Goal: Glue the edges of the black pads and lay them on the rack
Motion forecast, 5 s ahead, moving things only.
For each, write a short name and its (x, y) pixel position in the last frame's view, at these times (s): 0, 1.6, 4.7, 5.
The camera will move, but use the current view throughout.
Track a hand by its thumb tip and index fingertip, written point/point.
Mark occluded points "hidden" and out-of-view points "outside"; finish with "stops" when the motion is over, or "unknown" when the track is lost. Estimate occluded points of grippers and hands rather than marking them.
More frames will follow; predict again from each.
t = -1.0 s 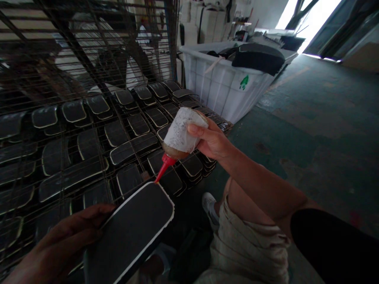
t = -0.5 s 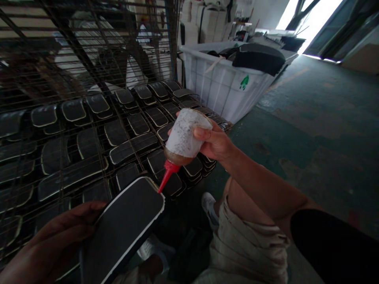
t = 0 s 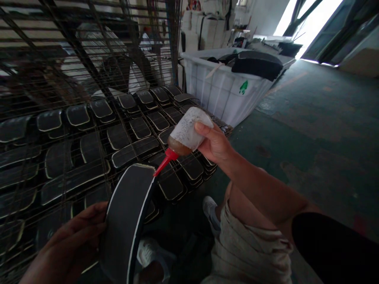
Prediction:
black pad with white edging: (126, 221) (123, 210) (119, 216) (119, 205)
glue bottle with red nozzle: (187, 135) (168, 178) (168, 189) (167, 150)
left hand: (113, 224)/(109, 207) (112, 213)/(114, 195) (102, 220)/(106, 201) unknown
right hand: (192, 122)/(189, 120) (174, 184)/(168, 148) (174, 201)/(163, 157) (178, 142)/(174, 140)

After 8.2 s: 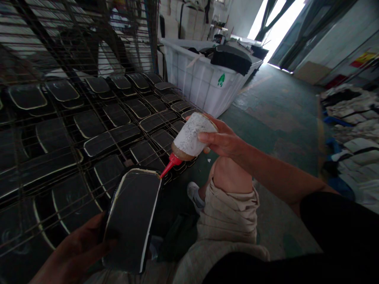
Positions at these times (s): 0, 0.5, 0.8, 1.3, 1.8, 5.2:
glue bottle with red nozzle: (192, 138) (189, 146) (186, 155) (187, 176) (189, 206) (225, 102)
left hand: (116, 237)/(111, 207) (127, 228)/(125, 206) (129, 225)/(128, 206) (132, 220)/(130, 202) (126, 221)/(126, 201) unknown
right hand: (197, 138)/(192, 124) (196, 142)/(193, 132) (192, 155)/(190, 140) (192, 183)/(186, 154) (206, 234)/(186, 177) (231, 98)/(225, 98)

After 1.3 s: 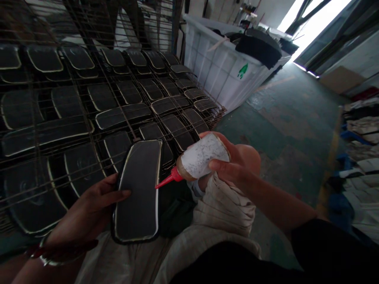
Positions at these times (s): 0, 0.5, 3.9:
glue bottle with red nozzle: (200, 159) (202, 186) (243, 94)
right hand: (206, 166)/(201, 138) (216, 215)/(203, 157) (252, 91)/(245, 91)

